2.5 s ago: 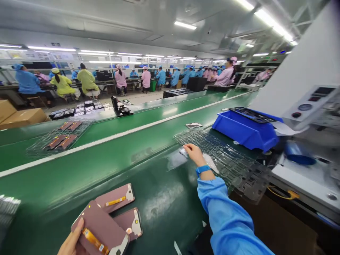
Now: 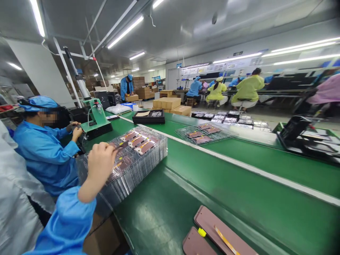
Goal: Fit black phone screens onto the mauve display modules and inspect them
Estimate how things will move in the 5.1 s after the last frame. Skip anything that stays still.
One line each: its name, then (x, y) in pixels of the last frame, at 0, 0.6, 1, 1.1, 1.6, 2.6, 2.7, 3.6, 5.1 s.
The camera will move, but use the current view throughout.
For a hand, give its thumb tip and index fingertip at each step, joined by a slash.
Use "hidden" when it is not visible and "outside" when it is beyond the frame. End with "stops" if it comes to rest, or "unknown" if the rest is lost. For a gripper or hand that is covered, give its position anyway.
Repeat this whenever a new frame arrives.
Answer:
mauve display module with orange flex cable: (116, 151) (172, 205) outside outside outside hidden hidden outside outside

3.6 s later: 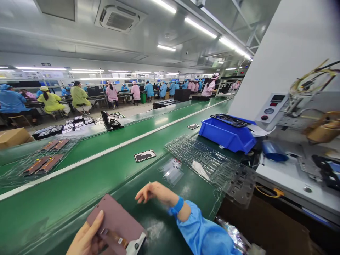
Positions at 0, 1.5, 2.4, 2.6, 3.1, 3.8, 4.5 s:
mauve display module with orange flex cable: (116, 227) (144, 205) outside outside outside outside outside
light blue phone frame with black inset: (145, 156) (88, 229) outside outside outside stops
left hand: (105, 216)/(106, 211) (68, 232)/(75, 212) outside/(92, 254) outside/(94, 252) outside/(96, 252) outside/(97, 251) outside/(99, 253)
right hand: (149, 181)/(147, 199) (151, 194)/(137, 191) outside outside outside outside outside

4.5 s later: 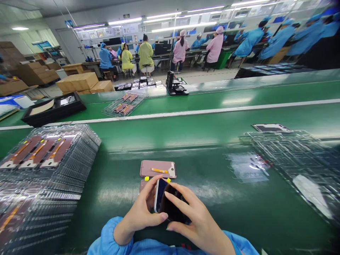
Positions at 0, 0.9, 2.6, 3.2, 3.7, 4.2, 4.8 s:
mauve display module with orange flex cable: (173, 203) (173, 203) (167, 189) (171, 183) (169, 177) (174, 172) (172, 172)
light blue phone frame with black inset: (161, 199) (164, 201) (167, 189) (171, 183) (169, 177) (174, 172) (172, 172)
left hand: (168, 217)/(163, 177) (169, 219)/(163, 177) (147, 168)/(161, 168) (163, 184)/(167, 186) (159, 181)/(165, 183) (168, 192)/(160, 205) (162, 188)/(164, 196)
right hand: (169, 226)/(166, 193) (171, 225)/(167, 195) (179, 193)/(175, 205) (183, 190)/(181, 204) (180, 193)/(172, 190) (184, 190)/(175, 184) (183, 186)/(174, 186)

